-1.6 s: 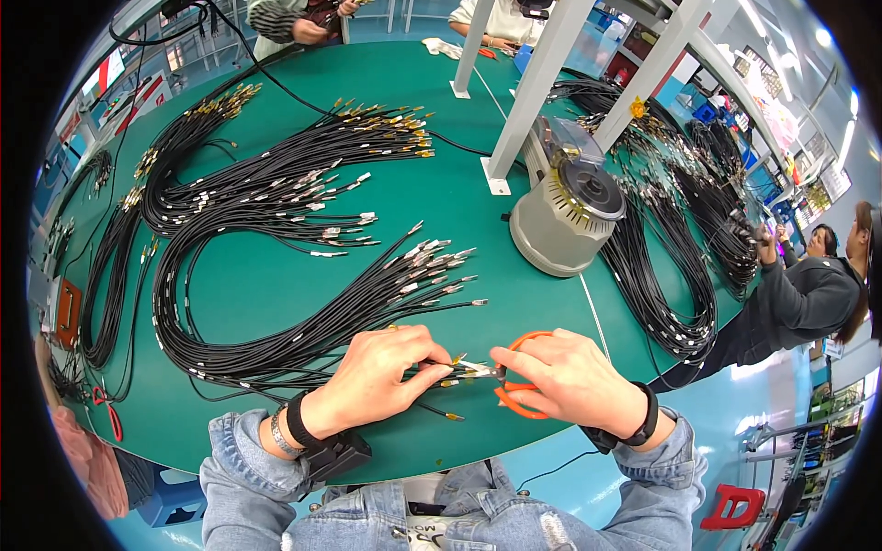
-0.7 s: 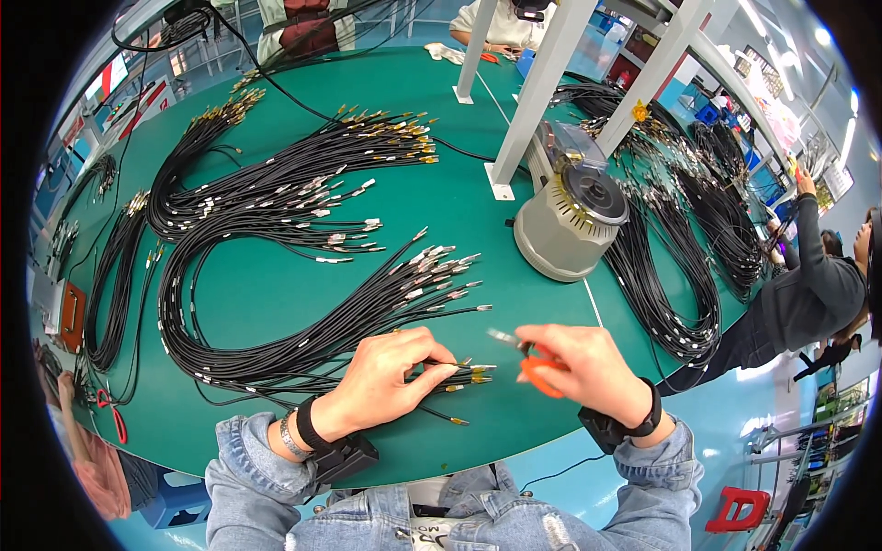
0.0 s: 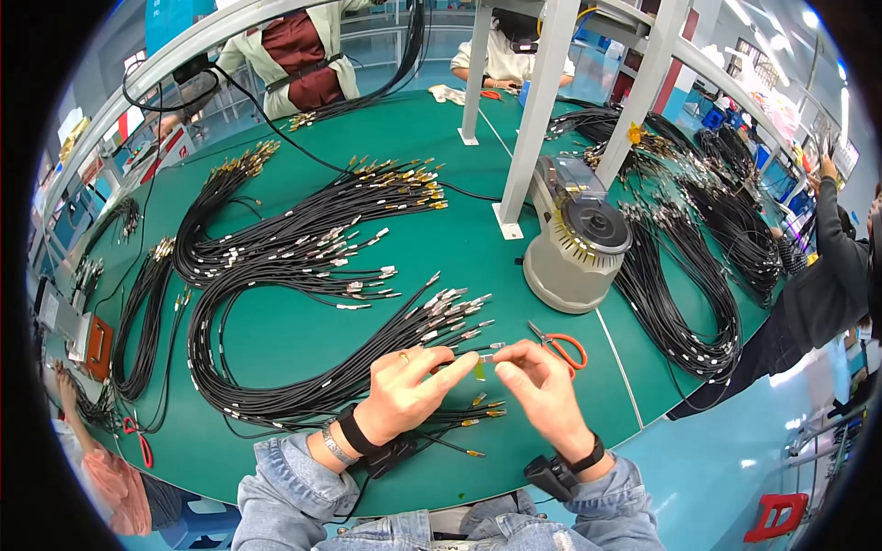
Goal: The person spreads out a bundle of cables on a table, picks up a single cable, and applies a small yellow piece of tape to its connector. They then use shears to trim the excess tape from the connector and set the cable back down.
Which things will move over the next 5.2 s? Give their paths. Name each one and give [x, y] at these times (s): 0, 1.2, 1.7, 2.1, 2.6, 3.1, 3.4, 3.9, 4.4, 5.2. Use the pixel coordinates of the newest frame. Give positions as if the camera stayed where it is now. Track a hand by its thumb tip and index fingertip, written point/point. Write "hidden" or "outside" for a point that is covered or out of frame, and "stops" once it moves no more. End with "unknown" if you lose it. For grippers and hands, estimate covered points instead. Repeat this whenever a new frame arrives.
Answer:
black cable with metal connector: [458, 361] [462, 362] [466, 364] [465, 366] [464, 375] [460, 379] [458, 372] [468, 375] [462, 403] hidden
left hand: [449, 367]/[469, 357] [464, 370]/[460, 365] [464, 370]/[458, 368] [463, 372]/[460, 376] [461, 372]/[462, 390] [457, 368]/[450, 402] [455, 360]/[448, 398] [467, 373]/[467, 397] [469, 382]/[468, 374] [435, 352]/[429, 349]
right hand: [495, 371]/[496, 359] [475, 373]/[474, 372] [478, 377]/[477, 375] [476, 377]/[476, 375] [475, 381]/[477, 377] [476, 378]/[471, 375] [478, 372]/[474, 354] [478, 374]/[476, 372] [604, 276]/[596, 278] [558, 299]/[551, 311]

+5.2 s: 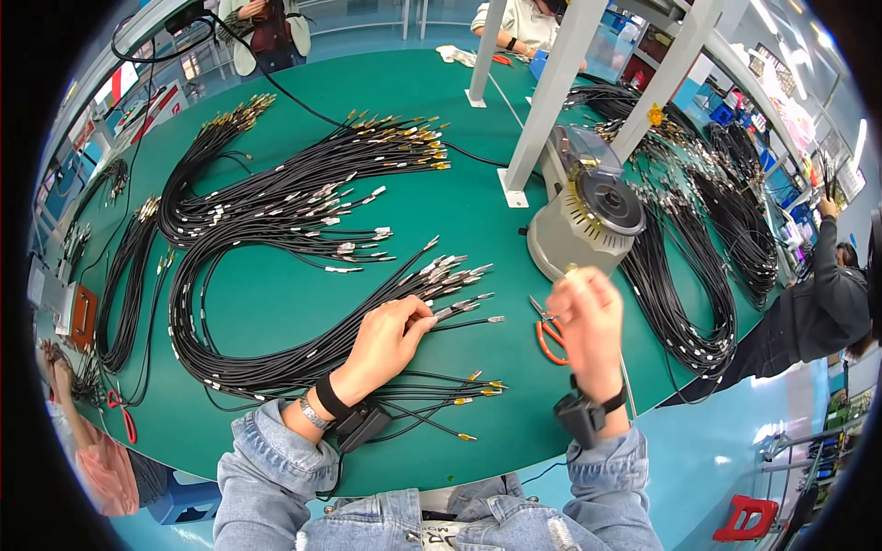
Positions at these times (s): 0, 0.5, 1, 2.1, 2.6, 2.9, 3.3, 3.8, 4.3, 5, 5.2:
black cable with metal connector: [433, 318] [421, 353] [419, 362] [417, 364] [417, 365] [416, 365] [415, 364] [416, 365] [416, 364] [431, 348] [431, 349]
small yellow tape piece: [571, 270] [443, 352] [444, 350] [446, 353] [447, 353] [448, 353] [447, 353] [446, 351] [443, 352] [443, 345] [443, 345]
left hand: [432, 323]/[426, 320] [431, 355]/[430, 348] [431, 359]/[432, 344] [433, 362]/[434, 338] unknown
right hand: [572, 278]/[564, 290] [444, 364]/[443, 365] [443, 359]/[448, 364] [446, 356]/[448, 365] [447, 360]/[448, 366] [448, 363]/[449, 367] [449, 362]/[449, 367] [450, 359]/[448, 365] [448, 354]/[450, 364] [447, 358]/[444, 359] [446, 361]/[443, 363]

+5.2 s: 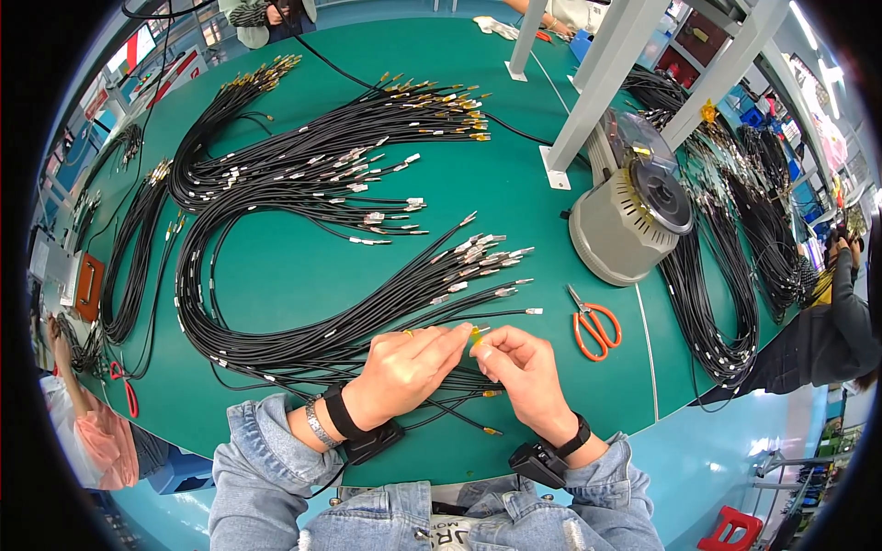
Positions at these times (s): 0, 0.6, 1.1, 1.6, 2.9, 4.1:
black cable with metal connector: [462, 337] [448, 347] [443, 350] [454, 339] [460, 343] [461, 343]
left hand: [456, 343]/[466, 328] [463, 347]/[464, 333] [462, 344]/[459, 339] [458, 339]/[452, 337] [457, 340]/[450, 352] [460, 347]/[458, 363]

